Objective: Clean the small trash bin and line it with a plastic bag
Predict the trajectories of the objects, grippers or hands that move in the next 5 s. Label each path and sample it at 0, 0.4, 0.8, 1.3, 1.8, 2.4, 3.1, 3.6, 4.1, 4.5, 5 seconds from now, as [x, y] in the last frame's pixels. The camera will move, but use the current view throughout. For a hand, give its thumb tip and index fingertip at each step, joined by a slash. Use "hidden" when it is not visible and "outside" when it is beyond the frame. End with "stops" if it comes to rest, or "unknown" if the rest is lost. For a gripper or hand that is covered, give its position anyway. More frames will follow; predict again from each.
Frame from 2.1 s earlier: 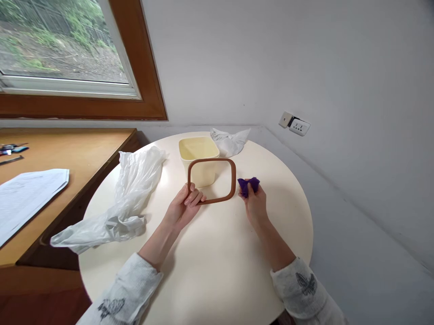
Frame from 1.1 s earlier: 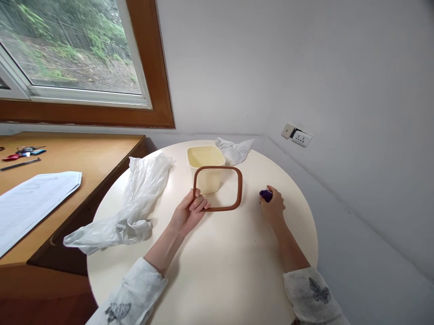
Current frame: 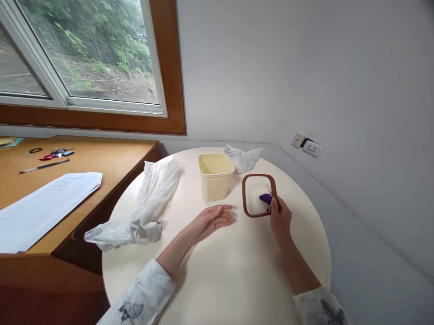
brown square bin rim ring: [260, 195] [270, 193] [279, 191] [250, 191] [273, 210] [262, 194] [259, 196] [263, 195] stops
purple cleaning cloth: [267, 199] [267, 199] [267, 199] [267, 199] [304, 235] [309, 233] stops
small cream trash bin: [216, 176] [216, 176] [216, 176] [216, 176] [216, 176] [216, 176] [216, 176] [216, 176] [216, 176] [216, 176] [206, 178]
left hand: [222, 208]/[232, 208] [227, 214]/[235, 214] [228, 214]/[236, 214] [227, 212]/[235, 213] [226, 212]/[234, 214] [224, 211]/[232, 214] [223, 225]/[218, 224] [209, 210]/[205, 217] [203, 203]/[198, 210] [206, 201]/[198, 190] [193, 197]/[186, 190]
right hand: [274, 199]/[269, 197] [288, 198]/[282, 199] [292, 196]/[284, 197] [267, 190]/[264, 195] [290, 207]/[289, 214] [277, 194]/[275, 197] [263, 190]/[265, 195] [243, 198]/[242, 201] [240, 198]/[240, 203] [228, 202]/[229, 186] [227, 198]/[224, 186]

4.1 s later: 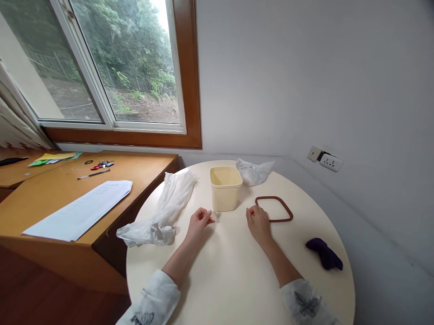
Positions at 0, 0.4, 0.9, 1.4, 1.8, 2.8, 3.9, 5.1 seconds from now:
small cream trash bin: [226, 188] [226, 188] [216, 189] [216, 189] [216, 190] [216, 194] [218, 198] [217, 204]
large white plastic bag: [163, 211] [163, 211] [163, 211] [163, 211] [163, 211] [163, 211] [163, 211] [190, 241]
left hand: [212, 211]/[208, 217] [215, 210]/[209, 199] [204, 205]/[199, 198] [207, 205]/[203, 198] [202, 205]/[203, 199] [203, 209]/[201, 203] [194, 207]/[191, 198] [191, 235]/[196, 228]
right hand: [248, 209]/[249, 215] [237, 213]/[238, 197] [235, 209]/[233, 197] [234, 207]/[230, 196] [231, 218]/[228, 206] [234, 213]/[228, 203] [235, 219]/[233, 215] [206, 255]/[199, 230]

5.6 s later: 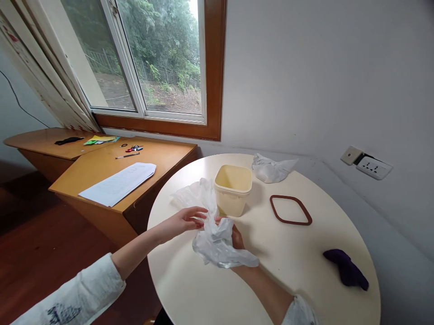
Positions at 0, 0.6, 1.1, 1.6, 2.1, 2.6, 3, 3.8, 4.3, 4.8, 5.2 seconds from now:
large white plastic bag: [210, 226] [236, 221] [318, 131] [298, 116] [262, 135] [264, 134] [254, 151] [239, 155] [236, 160] [235, 177] [235, 193]
left hand: [200, 228]/[210, 213] [187, 216]/[196, 214] [217, 142]/[214, 144] [246, 161]/[245, 153] [235, 171]/[236, 164] [238, 184]/[236, 176] [235, 177]/[243, 160] [231, 157]/[230, 156] [238, 157]/[234, 144] [203, 159]/[208, 160] [191, 171]/[201, 172]
right hand: [223, 223]/[212, 220] [259, 231]/[247, 206] [341, 129]/[349, 113] [300, 116]/[301, 113] [266, 134]/[268, 129] [263, 137]/[261, 127] [251, 157]/[246, 147] [255, 164]/[252, 151] [243, 160]/[242, 161] [287, 173]/[284, 169] [290, 193]/[286, 190]

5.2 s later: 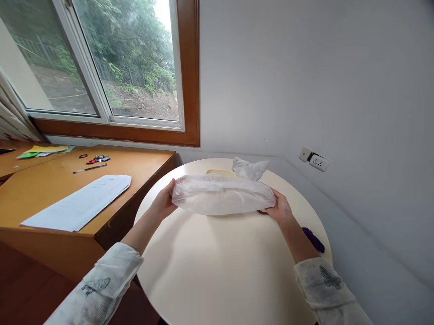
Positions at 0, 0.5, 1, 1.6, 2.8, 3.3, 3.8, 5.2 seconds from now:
large white plastic bag: [222, 195] [220, 197] [220, 201] [219, 220] [221, 210] [220, 212] [220, 209] [216, 214]
left hand: [178, 179]/[188, 180] [186, 184]/[184, 176] [210, 182]/[209, 177] [206, 199]/[205, 189] [205, 187]/[204, 187] [196, 184]/[194, 179] [206, 214]/[214, 210] [217, 195]/[211, 175]
right hand: [267, 189]/[264, 188] [261, 183]/[262, 177] [236, 181]/[236, 177] [240, 193]/[235, 194] [234, 183]/[234, 186] [243, 186]/[241, 183] [234, 209]/[232, 210] [227, 215]/[224, 204]

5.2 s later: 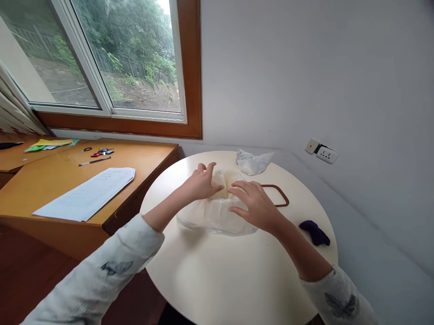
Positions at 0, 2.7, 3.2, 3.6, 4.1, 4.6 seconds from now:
small cream trash bin: [224, 196] [224, 196] [224, 196] [224, 196] [233, 198] [233, 204]
large white plastic bag: [220, 206] [229, 206] [235, 204] [234, 208] [231, 213] [233, 219]
left hand: [222, 187]/[215, 167] [230, 209]/[235, 198] [216, 211]/[222, 215] [219, 210]/[221, 213] [229, 219]/[207, 183] [211, 236]/[215, 199]
right hand: [232, 207]/[230, 196] [224, 205]/[223, 203] [232, 177]/[227, 181] [237, 172]/[234, 180] unknown

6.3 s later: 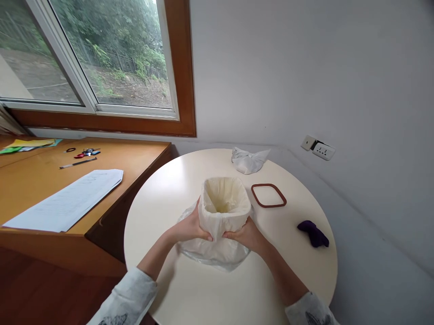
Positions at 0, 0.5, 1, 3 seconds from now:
small cream trash bin: [224, 209] [227, 208] [229, 206] [223, 201]

